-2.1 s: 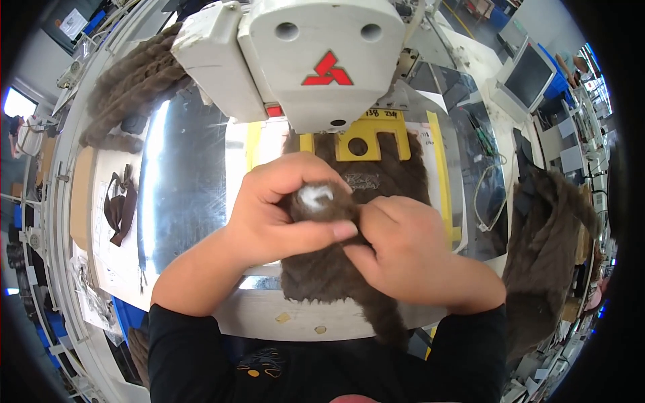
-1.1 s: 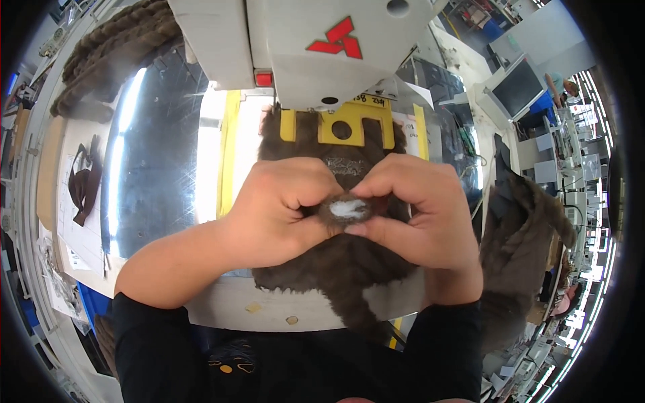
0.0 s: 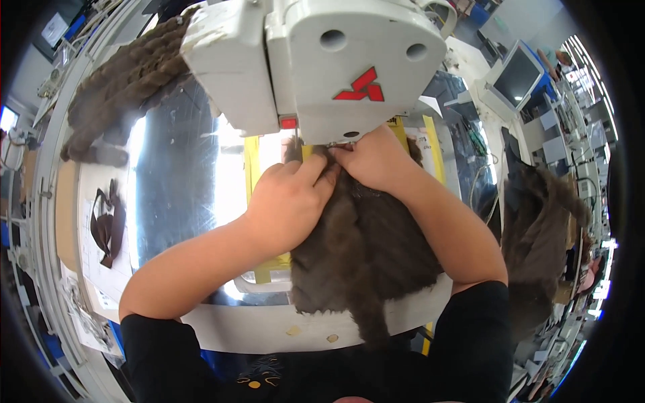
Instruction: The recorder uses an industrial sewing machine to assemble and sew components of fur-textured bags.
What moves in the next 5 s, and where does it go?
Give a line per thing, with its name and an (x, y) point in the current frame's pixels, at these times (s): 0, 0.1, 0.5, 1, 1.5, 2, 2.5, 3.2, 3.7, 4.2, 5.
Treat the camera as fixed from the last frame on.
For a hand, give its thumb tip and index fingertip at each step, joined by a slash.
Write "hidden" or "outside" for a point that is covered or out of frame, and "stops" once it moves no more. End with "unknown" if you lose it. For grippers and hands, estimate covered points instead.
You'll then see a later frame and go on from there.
brown fur handle strip: (353, 252) (350, 250) (346, 248) (340, 239) (340, 240) (347, 240) (350, 244) (347, 242) (350, 240) (356, 243) (369, 242)
left hand: (311, 195)/(336, 165) (311, 197)/(333, 167) (306, 188)/(325, 163) (308, 178)/(323, 156) (305, 176)/(316, 158) (308, 186)/(315, 171) (312, 185)/(317, 171) (307, 185)/(313, 173) (313, 182)/(320, 170) (321, 192)/(331, 170) (326, 231)/(344, 179)
right hand: (334, 151)/(329, 135) (333, 151)/(330, 137) (332, 140)/(334, 131) (337, 137)/(341, 135) (349, 145)/(343, 142) (356, 179)/(338, 162) (354, 170)/(341, 157) (352, 172)/(343, 163) (358, 172)/(349, 168) (367, 164)/(345, 158) (372, 153)/(350, 150)

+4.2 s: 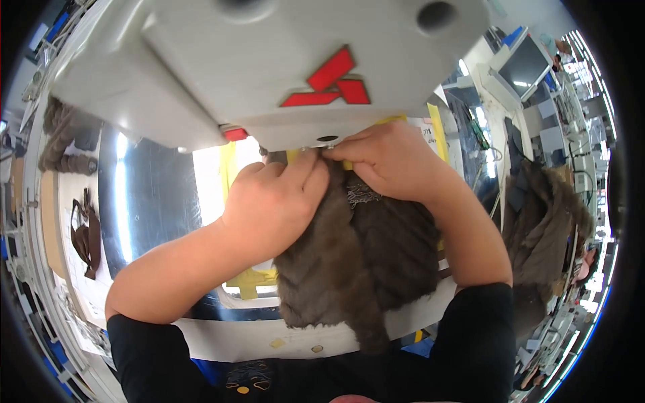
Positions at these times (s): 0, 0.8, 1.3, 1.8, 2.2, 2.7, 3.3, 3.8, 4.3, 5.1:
brown fur handle strip: (345, 254) (300, 267) (298, 265) (295, 254) (308, 252) (328, 249) (330, 249) (329, 254) (337, 260) (334, 355)
left hand: (303, 195)/(314, 170) (311, 238)/(330, 180) (318, 225)/(329, 161) (309, 222)/(316, 151) (296, 225)/(310, 154) (283, 221)/(295, 150) (272, 216)/(292, 144) (271, 234)/(293, 159) (278, 248)/(303, 173) (327, 251)/(318, 216)
right hand: (357, 161)/(331, 154) (363, 147)/(337, 144) (366, 129)/(356, 121) (361, 125)/(351, 110) (347, 121)/(338, 109) (347, 170)/(317, 157) (339, 168)/(316, 156) (340, 183)/(320, 174) (351, 197)/(346, 194) (363, 158)/(343, 150)

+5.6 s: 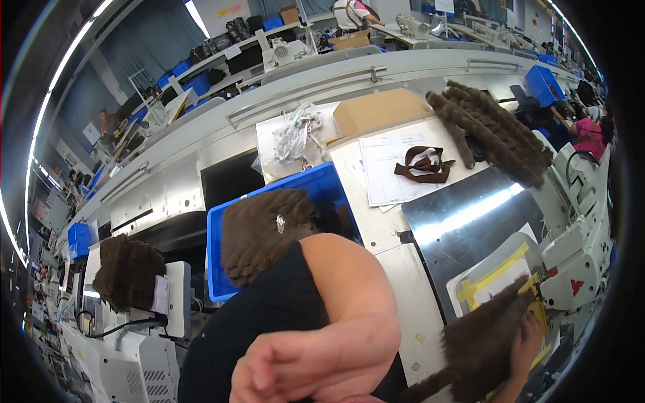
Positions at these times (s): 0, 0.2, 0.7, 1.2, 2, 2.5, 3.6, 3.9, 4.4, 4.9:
brown fur handle strip: (474, 353) (474, 353) (474, 353) (474, 353) (474, 353) (474, 353) (467, 280) (493, 280) (492, 317) (474, 325)
left hand: outside outside outside outside outside (355, 400)/(354, 394) (415, 296)/(442, 287) (458, 272)/(456, 273) (437, 344)/(453, 332) (466, 335)/(479, 327)

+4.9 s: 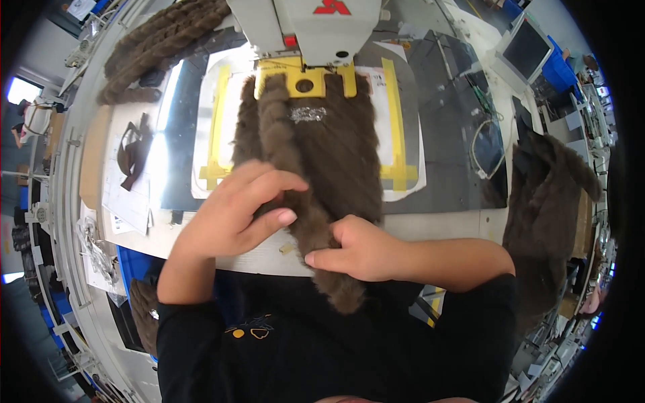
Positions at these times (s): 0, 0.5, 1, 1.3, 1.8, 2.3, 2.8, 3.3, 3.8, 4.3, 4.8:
brown fur handle strip: (295, 193) (348, 181) (334, 130) (345, 160) (323, 145) (332, 133) (334, 131) (333, 145) (342, 153) (314, 162) (323, 172)
left hand: (295, 218)/(299, 190) (357, 232)/(355, 195) (341, 167)/(323, 130) (352, 192)/(359, 144) (316, 157)/(314, 144) (319, 157)/(322, 143) (324, 150)/(319, 154) (341, 162)/(338, 148) (359, 178)/(353, 165) (362, 146)/(383, 118) (327, 132)/(335, 119)
right hand: (309, 258)/(326, 262) (385, 218)/(409, 206) (387, 162)/(401, 113) (372, 180)/(377, 146) (383, 159)/(407, 120) (359, 156)/(381, 138) (353, 153)/(372, 140) (344, 170)/(357, 122) (357, 161)/(377, 143) (376, 103)/(383, 107) (342, 92)/(341, 80)

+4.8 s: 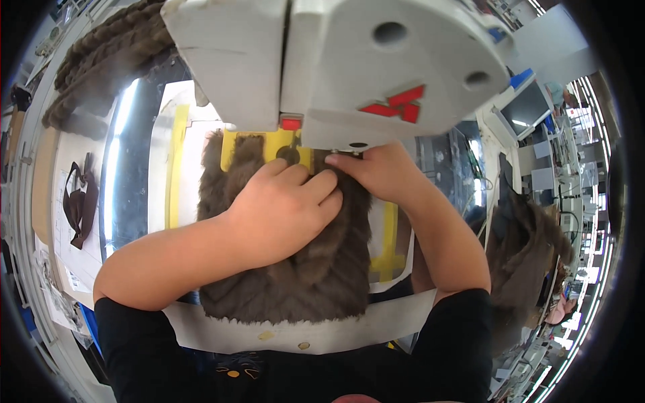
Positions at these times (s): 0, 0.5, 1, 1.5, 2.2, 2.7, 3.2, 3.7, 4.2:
left hand: (311, 214)/(321, 199) (309, 198)/(321, 174) (307, 187)/(311, 180) (304, 187)/(311, 180) (302, 190)/(313, 181) (303, 188)/(314, 172) (306, 188)/(314, 173) (308, 190)/(314, 176) (314, 191)/(316, 184)
right hand: (331, 160)/(330, 140) (328, 155)/(334, 130) (339, 146)/(338, 127) (342, 144)/(340, 134) (339, 145)/(339, 131) (366, 175)/(334, 166) (362, 165)/(338, 162) stops

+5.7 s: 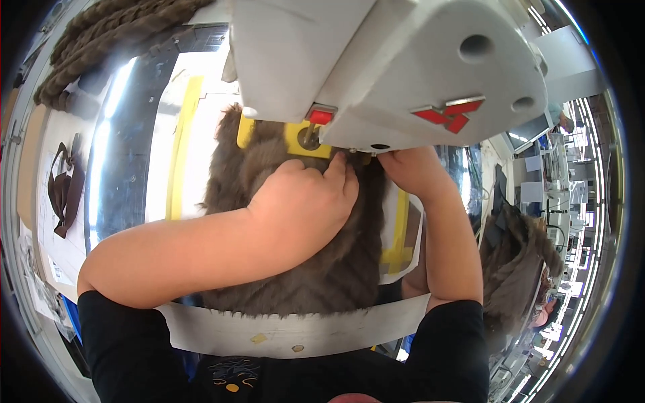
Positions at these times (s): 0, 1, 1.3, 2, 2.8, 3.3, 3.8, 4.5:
brown fur handle strip: (317, 264) (308, 225) (295, 236) (289, 246) (294, 257) (284, 257) (305, 247) (349, 272)
brown fur panel with silver logo: (297, 252) (297, 252) (297, 252) (297, 252) (297, 252) (297, 252) (297, 252) (364, 260)
left hand: (318, 204)/(341, 167) (302, 181)/(321, 152) (303, 181)/(315, 161) (293, 186)/(306, 166) (292, 204)/(319, 180) (282, 201)/(314, 175) (318, 213)/(333, 188) (324, 277)/(334, 272)
right hand: (377, 142)/(368, 131) (370, 144)/(357, 132) (364, 176)/(344, 161) (353, 181)/(335, 169) (352, 189)/(339, 181) (349, 188)/(331, 179) (365, 196)/(352, 181) (398, 233)/(401, 213)

